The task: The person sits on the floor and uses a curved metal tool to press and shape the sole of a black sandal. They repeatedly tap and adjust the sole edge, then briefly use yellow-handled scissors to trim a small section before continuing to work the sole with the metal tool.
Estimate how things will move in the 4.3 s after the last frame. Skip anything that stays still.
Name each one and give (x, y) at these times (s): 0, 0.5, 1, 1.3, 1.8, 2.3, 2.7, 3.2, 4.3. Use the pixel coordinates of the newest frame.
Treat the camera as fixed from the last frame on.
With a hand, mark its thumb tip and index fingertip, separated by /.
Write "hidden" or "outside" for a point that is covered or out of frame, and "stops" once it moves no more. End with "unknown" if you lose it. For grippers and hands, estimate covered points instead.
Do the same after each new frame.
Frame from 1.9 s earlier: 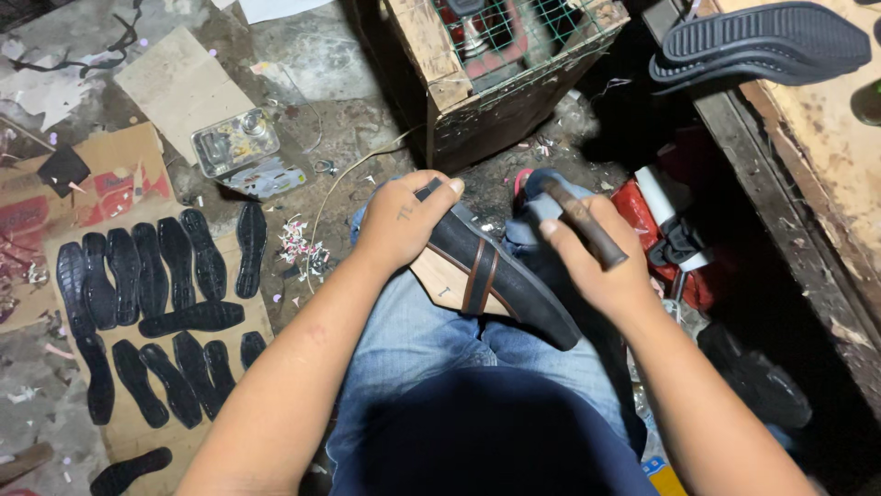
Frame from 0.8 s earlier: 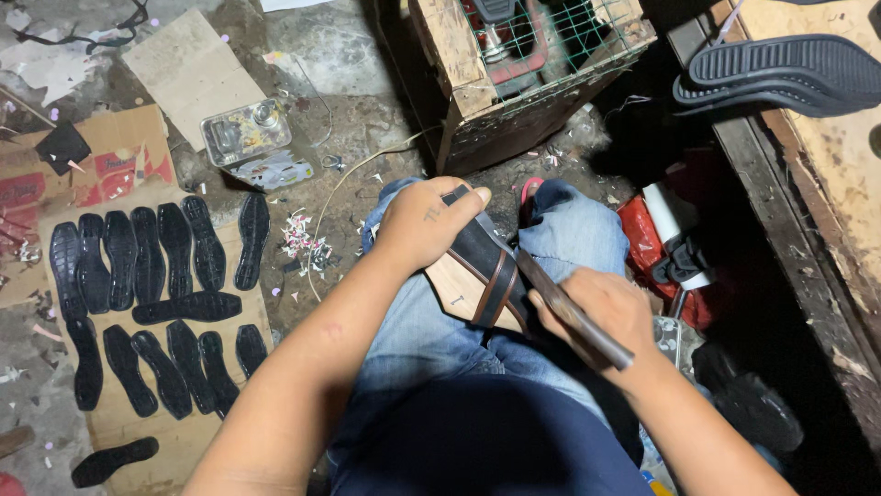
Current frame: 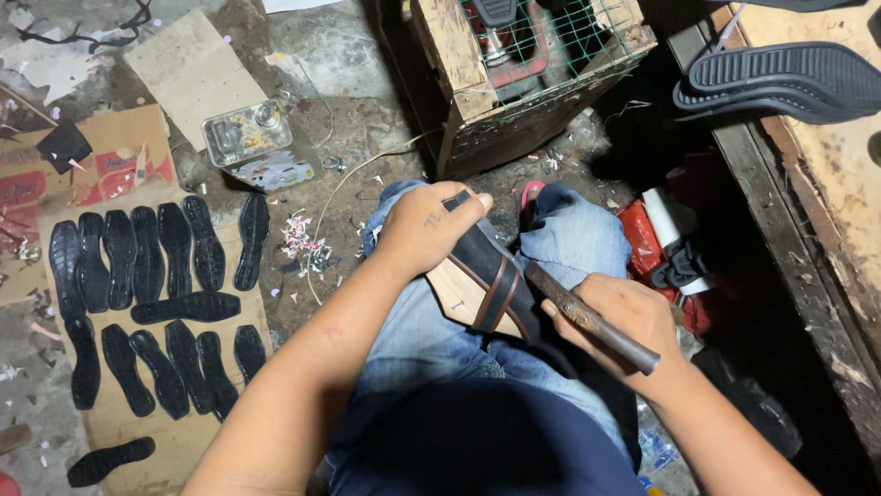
black sandal on wooden last: (493, 289) (495, 289) (476, 296) (470, 298) (475, 296) (481, 301) stops
curved metal cobbler's hammer with wooden handle: (586, 317) (584, 316) (577, 321) (541, 304) (532, 300) (541, 312) (539, 305) (530, 282) (509, 219)
left hand: (487, 205)/(475, 209) (488, 202)/(474, 208) (476, 204)/(466, 217) (476, 212)/(466, 219) (486, 215)/(466, 211) (486, 197)/(475, 221) (475, 193)/(468, 220) stops
right hand: (550, 316)/(579, 317) (544, 313)/(578, 318) (540, 322)/(560, 326) (510, 305)/(518, 304) (502, 297)/(523, 297) (507, 295)/(531, 298) (508, 289)/(533, 291) (496, 271)/(525, 275) (483, 220)/(518, 207)

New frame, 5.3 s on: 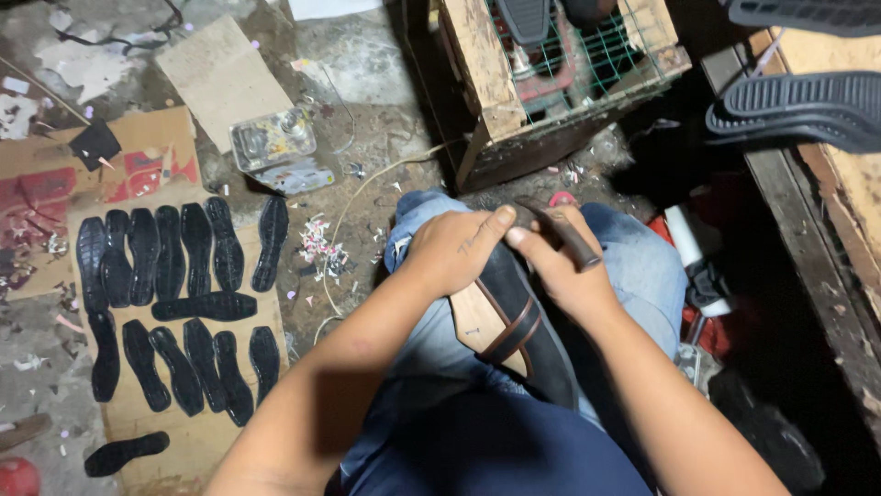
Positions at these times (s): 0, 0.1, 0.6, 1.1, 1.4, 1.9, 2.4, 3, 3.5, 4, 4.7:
curved metal cobbler's hammer with wooden handle: (562, 231) (547, 243) (571, 302) (571, 318) (574, 338) (585, 342) (579, 333) (557, 314) (564, 319) (558, 311) (550, 246)
left hand: (507, 215)/(503, 238) (509, 216)/(501, 242) (516, 230)/(507, 241) (517, 231)/(506, 241) (518, 229)/(507, 241) (518, 229)/(508, 240) (518, 229)/(508, 242) (518, 230)/(506, 242) (517, 230)/(505, 240) (517, 230)/(506, 243) (507, 221)/(506, 241)
right hand: (514, 237)/(532, 228) (513, 256)/(533, 240) (541, 303)/(555, 281) (552, 322)/(556, 296) (559, 334)/(567, 317) (566, 337)/(571, 323) (565, 331)/(575, 318) (551, 316)/(561, 304) (552, 315)/(564, 308) (549, 312)/(552, 297) (510, 253)/(530, 242)

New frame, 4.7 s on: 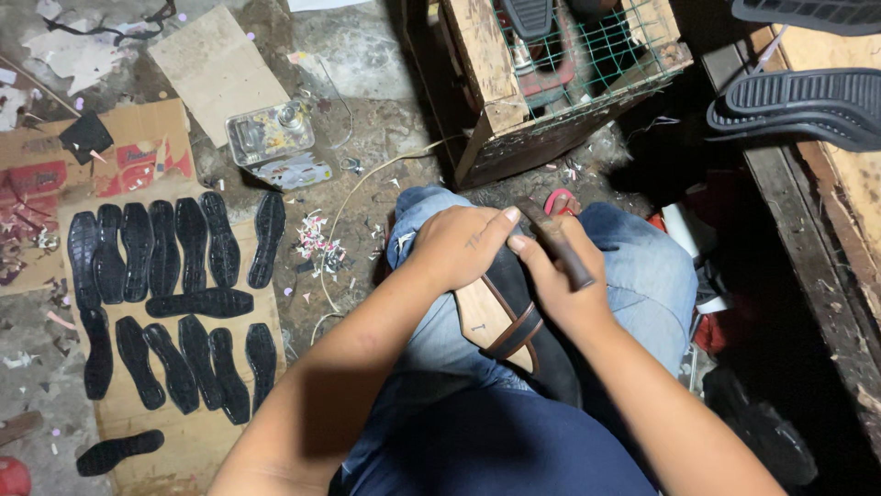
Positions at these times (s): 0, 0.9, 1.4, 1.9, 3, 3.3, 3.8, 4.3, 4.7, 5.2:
black sandal on wooden last: (515, 314) (517, 315) (513, 316) (513, 316) (507, 315) (511, 319) (520, 341) (518, 353) (562, 354) (567, 355)
curved metal cobbler's hammer with wooden handle: (555, 240) (590, 235) (562, 274) (566, 262) (546, 268) (595, 262) (647, 329) (599, 376) hidden hidden
left hand: (512, 214)/(509, 235) (506, 215)/(493, 239) (508, 216)/(495, 240) (508, 218)/(498, 237) (504, 221)/(500, 232) (501, 225)/(503, 229) (511, 308)/(516, 237) (543, 225)/(580, 157) (609, 222)/(620, 182) (618, 228)/(630, 173)
right hand: (514, 247)/(534, 236) (537, 236)/(547, 225) (525, 267)/(539, 256) (534, 258)/(553, 250) (519, 266)/(539, 247) (560, 256)/(574, 244) (633, 340)/(656, 317) (594, 378)/(608, 366) (663, 321)/(696, 237) (621, 353)/(664, 286)

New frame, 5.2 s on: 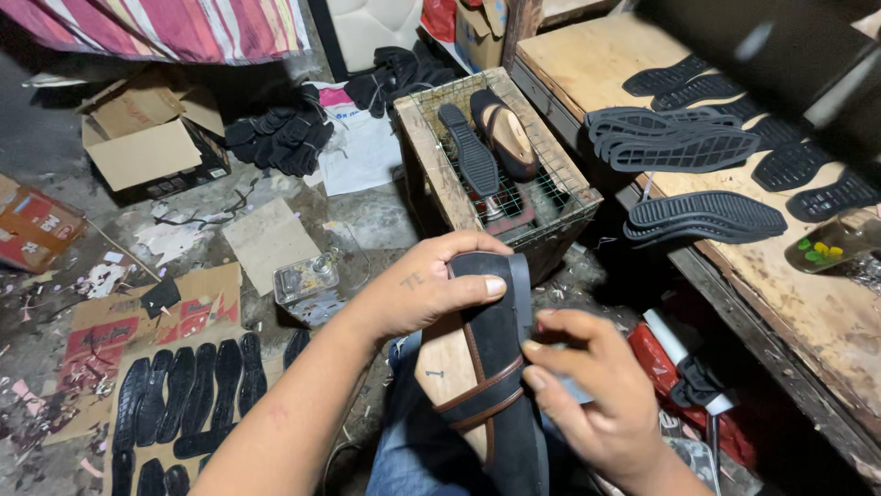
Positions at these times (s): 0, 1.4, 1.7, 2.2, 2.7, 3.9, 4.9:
black sandal on wooden last: (489, 379) (500, 420) (491, 418) (476, 378) (523, 418) (436, 362) (468, 279)
yellow-handled scissors: hidden hidden hidden outside outside outside (761, 492)
left hand: (497, 289)/(511, 264) (488, 365)/(496, 286) (495, 362)/(498, 282) (410, 309)/(450, 276) (430, 432)/(475, 434) (410, 367)/(449, 355) (450, 311)/(482, 286)
right hand: (527, 377)/(535, 323) (496, 437)/(507, 350) (539, 398)/(538, 323) outside/(508, 361) (602, 428)/(608, 358) outside unknown

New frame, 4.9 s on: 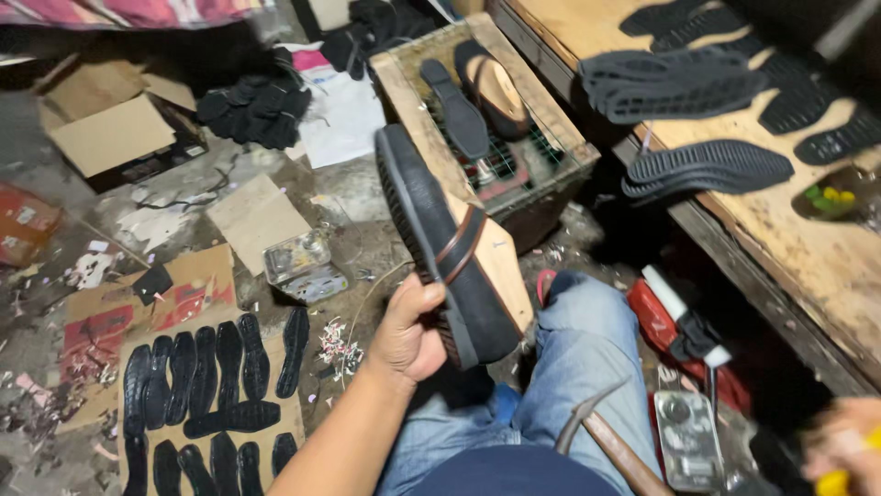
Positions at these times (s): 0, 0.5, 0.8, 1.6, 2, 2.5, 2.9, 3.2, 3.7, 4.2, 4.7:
black sandal on wooden last: (454, 248) (449, 230) (444, 217) (430, 215) (417, 212) (410, 215) (426, 198) (432, 229) (420, 248) (422, 245) (418, 254)
yellow-handled scissors: (745, 443) (566, 433) (558, 405) (540, 413) (526, 423) (553, 400) (550, 399) (593, 393) (588, 380) (825, 288) (812, 269)
left hand: (436, 284)/(470, 254) (430, 246)/(482, 225) (430, 248)/(479, 224) (425, 255)/(465, 222) (425, 252)/(455, 212) (436, 250)/(455, 214) (472, 274)/(461, 237) (452, 257)/(458, 221) (431, 269)/(441, 237) (401, 259)/(447, 238) (426, 257)/(442, 242)

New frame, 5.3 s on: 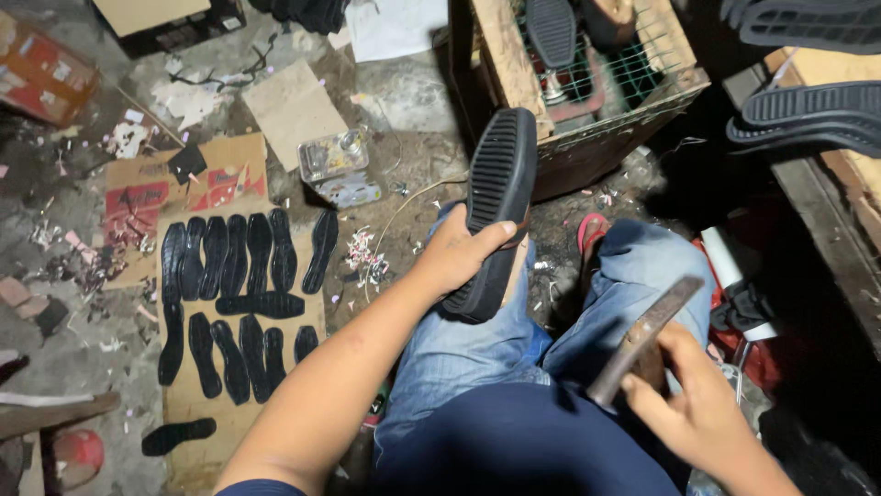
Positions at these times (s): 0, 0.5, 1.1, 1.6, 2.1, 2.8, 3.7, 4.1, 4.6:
black sandal on wooden last: (496, 214) (495, 218) (493, 215) (487, 243) (468, 284) (490, 291) (487, 272) (494, 273) (470, 280)
curved metal cobbler's hammer with wooden handle: (643, 342) (500, 330) (453, 282) (461, 248) (544, 275) (513, 180) outside outside (439, 111)
left hand: (510, 223)/(519, 217) (514, 232)/(518, 221) (505, 231)/(505, 211) (494, 238)/(516, 243) (369, 224)/(421, 217) (495, 204)/(505, 204) (497, 201)/(505, 200) (500, 203)/(510, 195) (459, 236)/(473, 191)
right hand: (627, 387)/(634, 351) (518, 337)/(529, 330) (499, 323)/(519, 328) (538, 279)/(545, 255) (557, 309)/(547, 296) (556, 255)/(563, 248) (516, 228)/(542, 222) (527, 236)/(541, 234) (505, 299)/(512, 271)

